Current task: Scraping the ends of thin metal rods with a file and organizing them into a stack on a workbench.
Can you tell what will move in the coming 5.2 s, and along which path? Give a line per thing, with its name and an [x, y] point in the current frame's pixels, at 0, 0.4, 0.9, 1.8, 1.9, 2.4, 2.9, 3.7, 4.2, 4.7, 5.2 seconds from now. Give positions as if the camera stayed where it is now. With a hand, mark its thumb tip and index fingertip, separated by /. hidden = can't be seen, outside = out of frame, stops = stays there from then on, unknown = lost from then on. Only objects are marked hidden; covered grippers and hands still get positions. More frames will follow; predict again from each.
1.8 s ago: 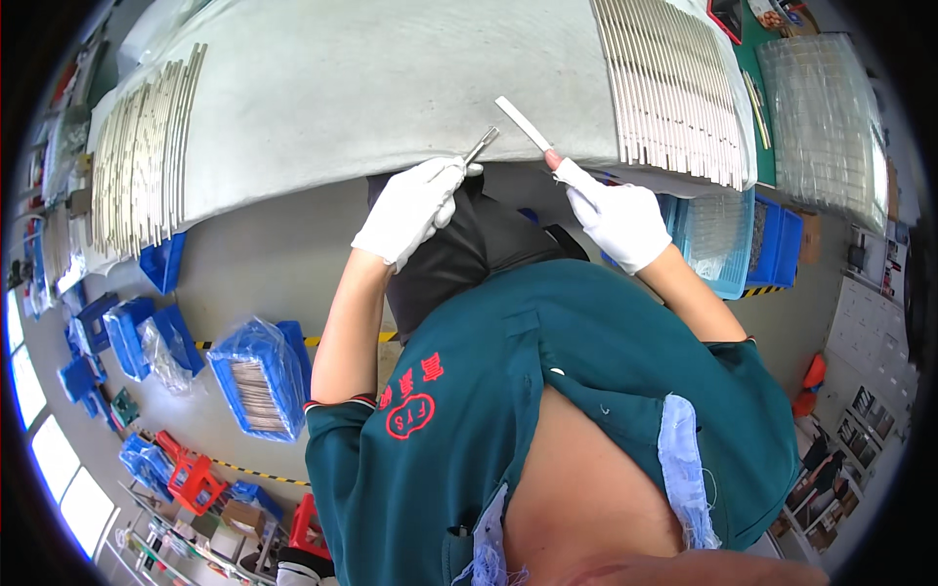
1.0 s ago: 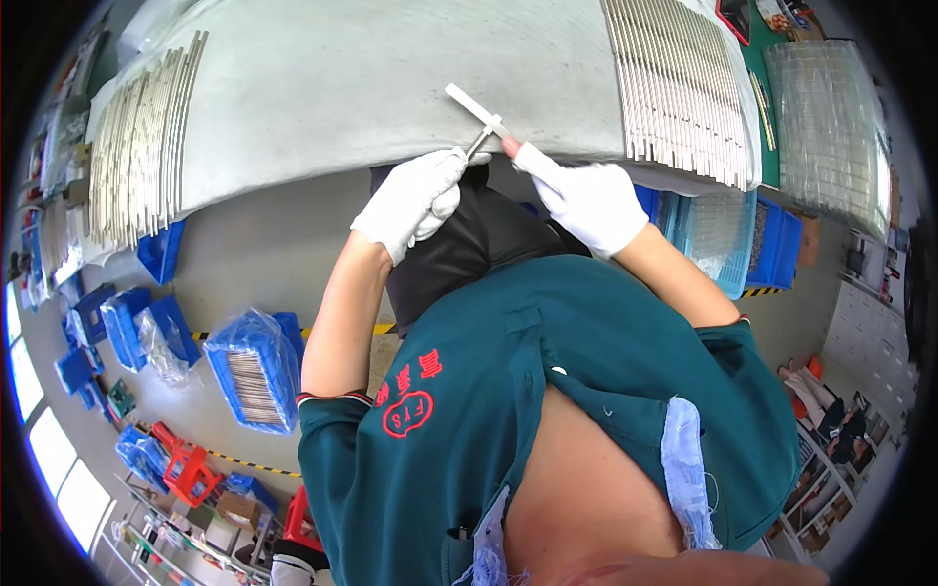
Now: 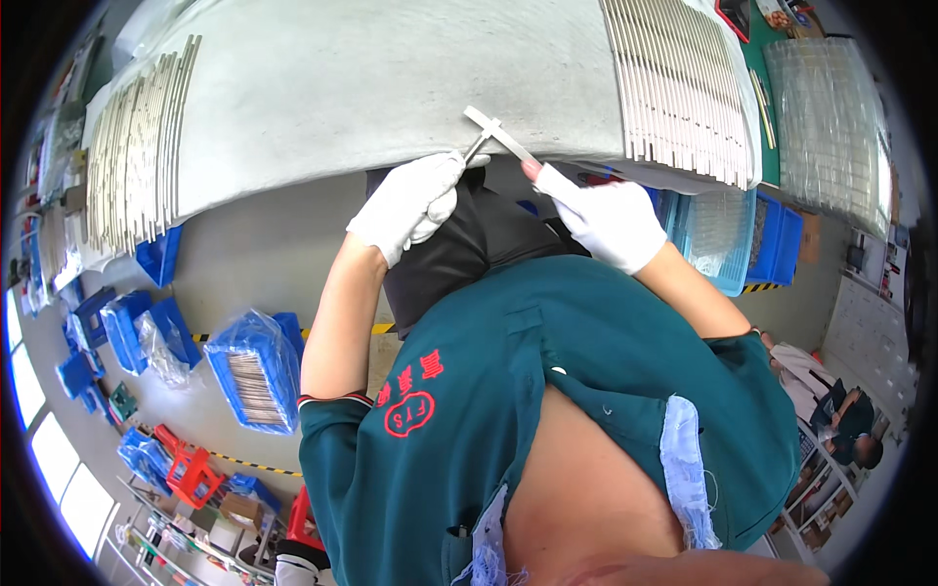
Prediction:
flat metal file: [516, 149] [501, 134] [494, 119] [487, 122] [526, 90] [613, 25] [521, 78] [478, 139] [492, 140] [502, 151] [492, 126]
thin metal rod: [435, 195] [431, 192] [489, 166] [592, 58] [592, 58] [600, 48] [610, 61] stops
thin metal rod: [182, 123] [182, 123] [182, 123] [182, 123] [182, 123] [197, 117] [373, 142] [384, 215] stops
left hand: [457, 159]/[471, 172] [454, 159]/[469, 166] [504, 180]/[527, 153] [279, 54]/[237, 42] [223, 91]/[186, 102] [219, 74]/[218, 78] [400, 107]/[395, 98] [424, 178]/[422, 162] stops
right hand: [562, 194]/[526, 160] [550, 183]/[517, 145] [523, 184]/[510, 150] [521, 177]/[502, 138] [542, 154]/[527, 108] [607, 72]/[604, 35] [549, 149]/[536, 92] [529, 185]/[496, 150] [543, 190]/[507, 154] [545, 195]/[510, 158] [538, 181]/[509, 148]

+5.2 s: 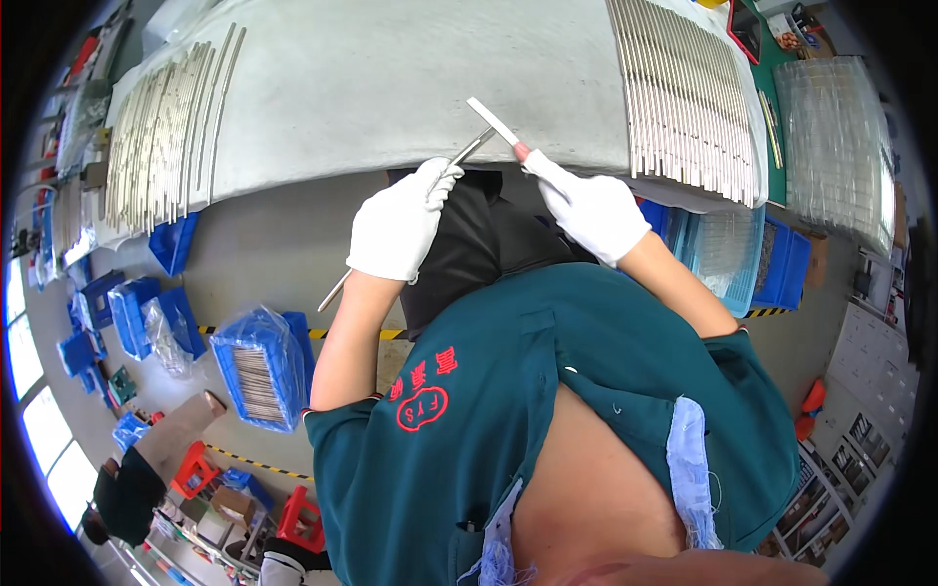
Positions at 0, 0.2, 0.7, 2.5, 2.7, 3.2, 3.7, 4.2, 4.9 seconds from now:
flat metal file: [510, 138] [526, 143] [512, 161] [511, 145] [496, 146] [486, 128] [504, 127] [513, 142] [490, 123]
thin metal rod: [405, 214] [402, 214] [409, 213] [469, 220] [467, 224] [469, 221] [470, 217] [466, 214] [444, 218]
left hand: [447, 183]/[444, 166] [444, 183]/[442, 164] [447, 183]/[449, 177] [478, 180]/[491, 172] [479, 180]/[492, 173] [479, 178]/[490, 172] [476, 177]/[493, 169] [471, 174]/[493, 169] [464, 172]/[485, 168]
right hand: [552, 193]/[525, 160] [565, 200]/[540, 172] [554, 204]/[517, 169] [538, 199]/[511, 150] [539, 201]/[506, 151] [532, 190]/[497, 146] [530, 197]/[506, 147] [541, 199]/[523, 149] [538, 184]/[506, 145]

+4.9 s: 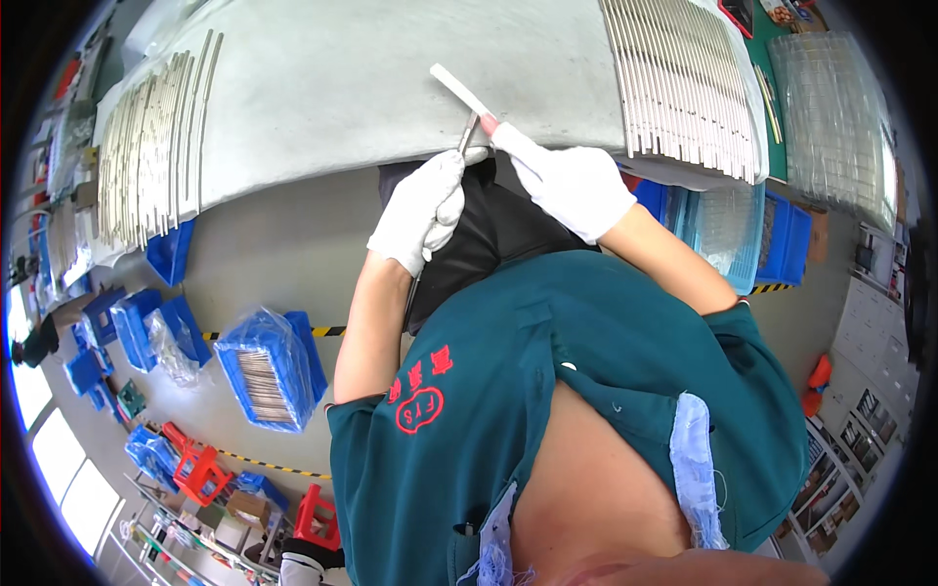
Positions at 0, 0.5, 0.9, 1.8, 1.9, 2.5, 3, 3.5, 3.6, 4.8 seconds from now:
flat metal file: [478, 108] [485, 119] [505, 134] [464, 94] [469, 104] [521, 86] [519, 112] [556, 99] [530, 126] [486, 121]
thin metal rod: [435, 209] [431, 208] [433, 206] [563, 49] [580, 58] [606, 51] stops
thin metal rod: [202, 119] [202, 119] [202, 119] [202, 119] [202, 119] [201, 127] [257, 110] [398, 210] stops
left hand: [454, 160]/[476, 155] [454, 163]/[463, 160] [455, 165]/[468, 158] [559, 98]/[571, 84] [575, 105]/[584, 93] [226, 95]/[212, 93] [269, 67]/[269, 68] [437, 165]/[445, 162] [439, 179]/[442, 177] [443, 173]/[440, 154]
right hand: [532, 168]/[495, 130] [541, 176]/[499, 137] [555, 188]/[524, 156] [529, 197]/[517, 173] [529, 198]/[517, 181] [544, 151]/[523, 105] [549, 172]/[529, 125] [574, 158]/[560, 114] [561, 185]/[541, 147] [537, 177]/[500, 136]

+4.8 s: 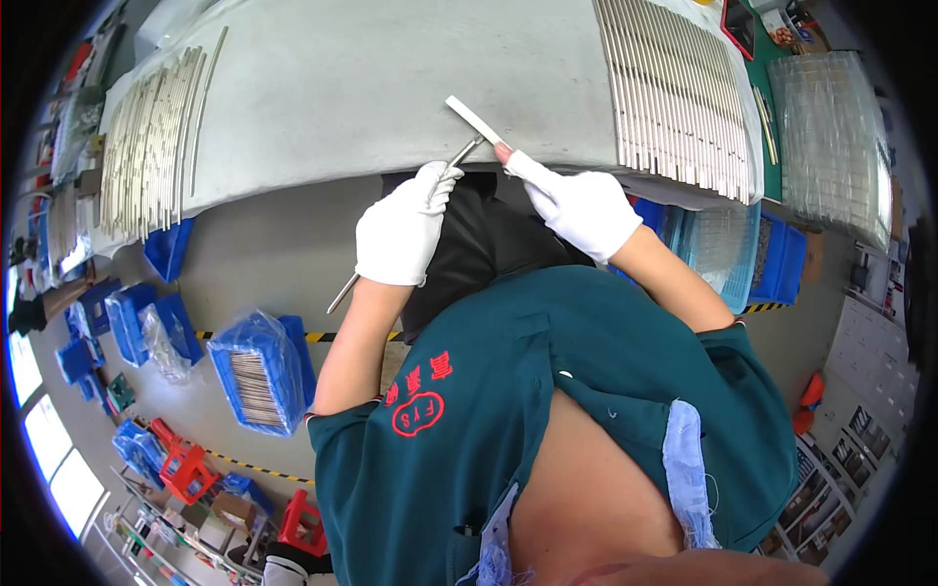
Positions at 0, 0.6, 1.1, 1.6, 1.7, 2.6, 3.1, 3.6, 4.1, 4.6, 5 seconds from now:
flat metal file: [491, 136] [523, 160] [498, 154] [486, 133] [506, 165] [480, 126] [509, 136] [489, 137] [487, 140] [496, 146] [486, 132]
thin metal rod: [405, 221] [407, 216] [409, 212] [408, 216] [413, 221] [409, 214] [460, 213] [470, 219] stops
left hand: [446, 185]/[443, 167] [447, 184]/[446, 171] [447, 184]/[453, 177] [449, 186]/[456, 180] [450, 189]/[456, 182] [444, 184]/[448, 174] [472, 171]/[493, 179] [468, 166]/[490, 176] [471, 169]/[490, 177] [470, 170]/[496, 170] [466, 166]/[495, 168]
right hand: [538, 194]/[504, 152] [560, 212]/[528, 180] [540, 201]/[504, 163] [532, 194]/[497, 154] [547, 212]/[512, 177] [527, 183]/[492, 141] [543, 196]/[522, 146] [531, 199]/[502, 146] [533, 200]/[499, 147] [536, 200]/[506, 149] [523, 189]/[494, 141]

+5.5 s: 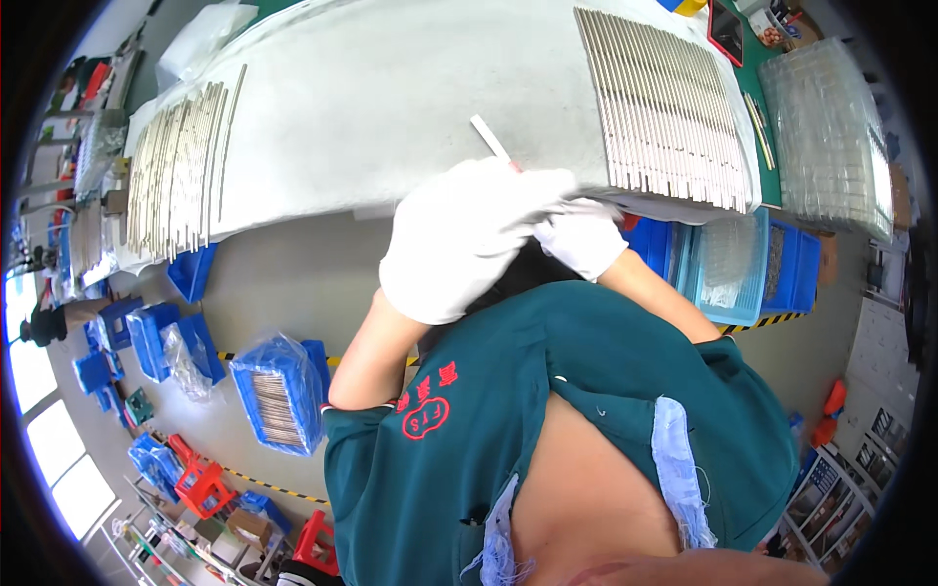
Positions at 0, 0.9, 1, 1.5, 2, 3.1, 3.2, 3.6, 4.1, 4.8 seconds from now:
flat metal file: [503, 155] [512, 153] [509, 153] [520, 147] [517, 163] [501, 181] [500, 181] [517, 190] [527, 190] [518, 170]
thin metal rod: [491, 207] [586, 94] stops
thin metal rod: [227, 141] [227, 141] [223, 144] [380, 155] [436, 251] [420, 246] stops
left hand: [530, 211]/[555, 187] [265, 95]/[248, 91] [244, 114]/[230, 118] [383, 143]/[392, 133] [461, 214]/[475, 223] [458, 219]/[461, 208] [456, 219]/[455, 205] [458, 220]/[455, 208] [455, 216]/[455, 207] [456, 217]/[460, 215]
right hand: [527, 219]/[519, 201] [542, 223]/[527, 202] [536, 217]/[521, 189] [534, 201]/[527, 152] [550, 218]/[530, 169] [553, 220]/[520, 195] [551, 221]/[517, 197] [557, 227]/[527, 201] [564, 228]/[536, 200] [551, 219]/[529, 187]

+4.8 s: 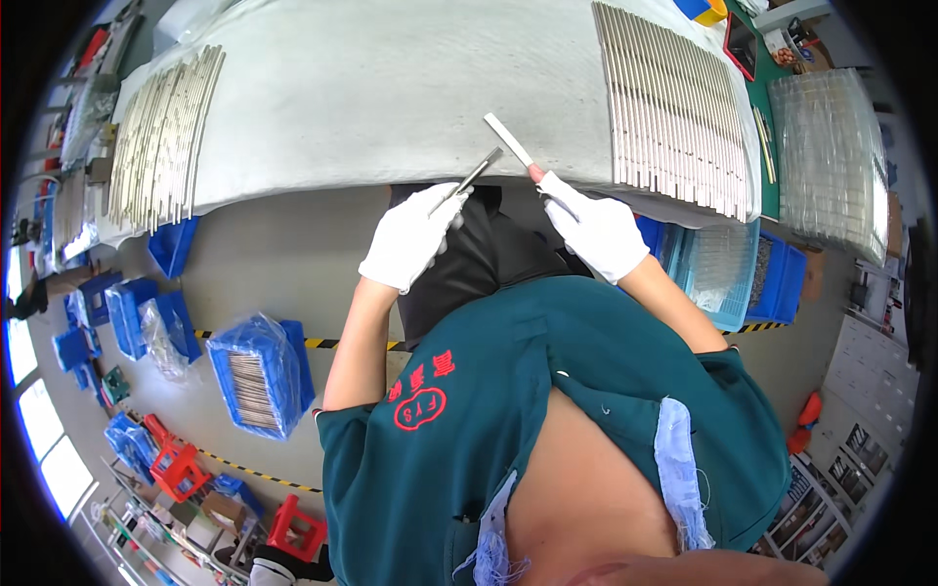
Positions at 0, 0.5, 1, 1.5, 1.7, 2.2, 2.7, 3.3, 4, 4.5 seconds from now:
flat metal file: [525, 158] [524, 184] [505, 160] [525, 186] [508, 147] [500, 148] [527, 142] [508, 152] [501, 142] [500, 137]
thin metal rod: [419, 227] [433, 230] [430, 230] [432, 230] [435, 229] [436, 228] [456, 240] [479, 225] stops
left hand: [457, 202]/[460, 199] [475, 201]/[477, 195] [478, 203]/[480, 181] [476, 200]/[483, 190] [476, 199]/[484, 191] [475, 198]/[483, 190] [487, 194]/[496, 195] [493, 175]/[507, 191] stops
right hand: [554, 212]/[535, 177] [559, 226]/[532, 193] [547, 213]/[518, 179] [559, 223]/[527, 193] [547, 203]/[523, 168] [544, 208]/[516, 171] [556, 204]/[545, 181] [540, 208]/[519, 158] [532, 207]/[511, 154] [531, 202]/[510, 154]

